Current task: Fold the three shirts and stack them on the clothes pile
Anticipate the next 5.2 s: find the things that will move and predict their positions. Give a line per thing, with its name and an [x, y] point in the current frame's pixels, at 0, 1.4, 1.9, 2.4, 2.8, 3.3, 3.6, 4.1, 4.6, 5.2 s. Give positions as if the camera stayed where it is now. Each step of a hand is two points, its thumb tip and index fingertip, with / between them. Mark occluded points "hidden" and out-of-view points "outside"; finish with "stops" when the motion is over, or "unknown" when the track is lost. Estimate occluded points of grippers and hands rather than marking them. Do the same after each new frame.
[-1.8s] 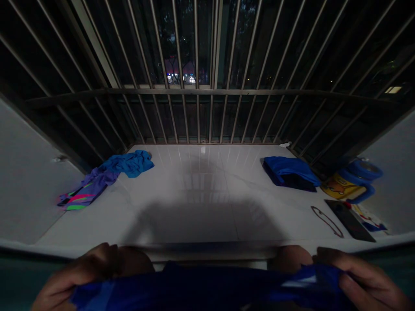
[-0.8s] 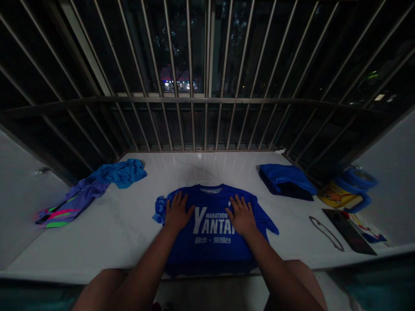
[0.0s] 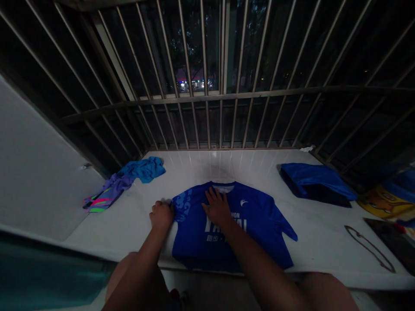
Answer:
dark blue Yantai Marathon T-shirt: [228, 232] [230, 232] [231, 231] [232, 231] [226, 233] [224, 230] [220, 228] [219, 230] [217, 231] [226, 229]
left hand: [171, 203]/[166, 206] [178, 225]/[184, 223] [179, 225]/[184, 226] [189, 200]/[193, 202] [201, 198]/[196, 188] [225, 188]/[227, 186] [248, 189]/[254, 194] [243, 185]/[251, 194] [256, 202]/[251, 194] [217, 185]/[217, 182]
right hand: [201, 203]/[205, 191] [196, 186]/[198, 186] [184, 217]/[188, 210] [205, 224]/[206, 220] [279, 213]/[285, 215] [265, 206]/[270, 212] [275, 226]/[282, 232] [246, 246]/[242, 246] [276, 240]/[269, 235] [273, 214]/[270, 216]

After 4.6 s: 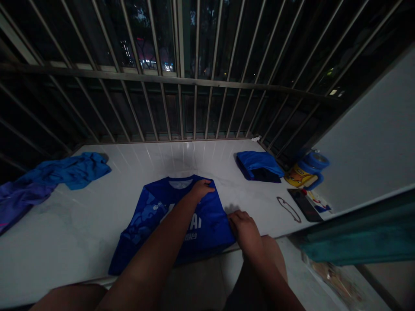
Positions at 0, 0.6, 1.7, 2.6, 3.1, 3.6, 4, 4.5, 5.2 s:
dark blue Yantai Marathon T-shirt: [178, 226] [187, 223] [183, 210] [186, 224] [183, 214] [179, 223] [183, 224] [181, 226] [181, 213]
left hand: [216, 191]/[212, 183] [177, 179]/[177, 176] [150, 163]/[140, 165] [152, 195]/[148, 189] [148, 174]/[142, 174] [124, 210]/[126, 208] [123, 249]/[131, 242] [125, 238]/[130, 233] [153, 170]/[156, 166]
right hand: [231, 221]/[226, 218] [229, 199]/[227, 201] [214, 160]/[214, 160] [217, 185]/[214, 177] [214, 168]/[213, 168] [225, 192]/[221, 189] [235, 232]/[223, 224] [228, 218]/[222, 216] [204, 168]/[202, 164]

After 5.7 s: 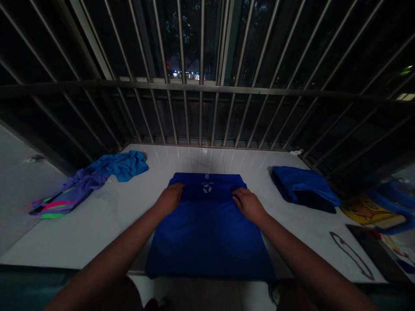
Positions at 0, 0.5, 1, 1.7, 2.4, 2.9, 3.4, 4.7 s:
dark blue Yantai Marathon T-shirt: [209, 226] [208, 225] [210, 219] [209, 230] [208, 239] [206, 225] [217, 223] [209, 243]
left hand: [181, 193]/[186, 186] [182, 178]/[180, 175] [177, 171]/[176, 170] [163, 225]/[172, 217] [133, 289]/[152, 263] [161, 224]/[153, 233] [155, 224]/[152, 223] [156, 222]/[154, 231]
right hand: [233, 198]/[230, 195] [231, 178]/[232, 175] [244, 171]/[242, 171] [251, 232]/[242, 222] [281, 284]/[260, 268] [255, 221]/[258, 225] [265, 219]/[266, 223] [217, 270]/[208, 259]

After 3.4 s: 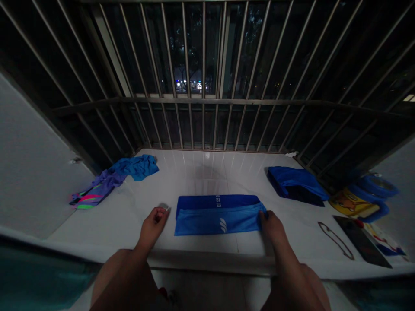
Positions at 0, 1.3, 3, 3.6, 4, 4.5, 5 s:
dark blue Yantai Marathon T-shirt: [219, 215] [212, 232] [293, 179] stops
light blue T-shirt with green logo: [139, 167] [139, 167] [139, 167] [139, 167] [136, 166] [165, 184] [191, 218]
left hand: [168, 211]/[165, 212] [167, 211]/[166, 219] [169, 212]/[168, 220] [168, 206]/[168, 208] [160, 171]/[154, 167] [211, 220]/[204, 204] [182, 239]/[184, 229]
right hand: [260, 210]/[261, 214] [219, 252]/[211, 242] [306, 158]/[310, 159] [240, 220]/[244, 207] [238, 218]/[242, 207] [239, 217]/[244, 207] [219, 241]/[216, 236]

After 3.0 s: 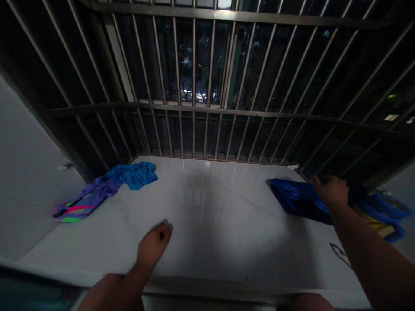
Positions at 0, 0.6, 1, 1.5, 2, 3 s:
light blue T-shirt with green logo: [136, 175] [136, 175] [134, 175] [163, 197] [191, 239] outside
left hand: [168, 229]/[166, 239] [166, 222]/[167, 224] [161, 181]/[154, 177] [215, 240]/[206, 221] [183, 265]/[185, 251] unknown
right hand: [315, 174]/[318, 175] [245, 240]/[250, 225] [244, 238]/[248, 225] [245, 237]/[249, 225] [224, 266]/[220, 260] outside

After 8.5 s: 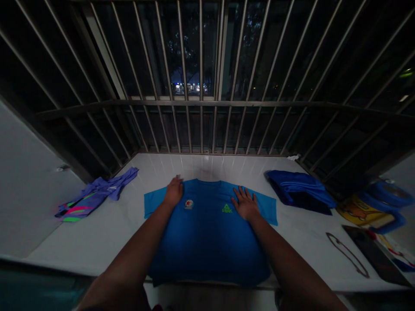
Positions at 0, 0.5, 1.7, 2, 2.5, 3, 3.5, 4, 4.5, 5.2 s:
light blue T-shirt with green logo: [209, 232] [208, 233] [209, 237] [209, 235] [204, 235] [214, 236] [208, 237] [207, 235] [209, 233] [204, 239]
left hand: [181, 188]/[180, 182] [174, 190]/[172, 189] [166, 217]/[169, 211] [163, 216]/[169, 213] [162, 214]/[166, 215] [211, 190]/[213, 195] [225, 189]/[220, 181] [226, 192]/[228, 187] [197, 180]/[193, 182] [179, 226]/[182, 226]

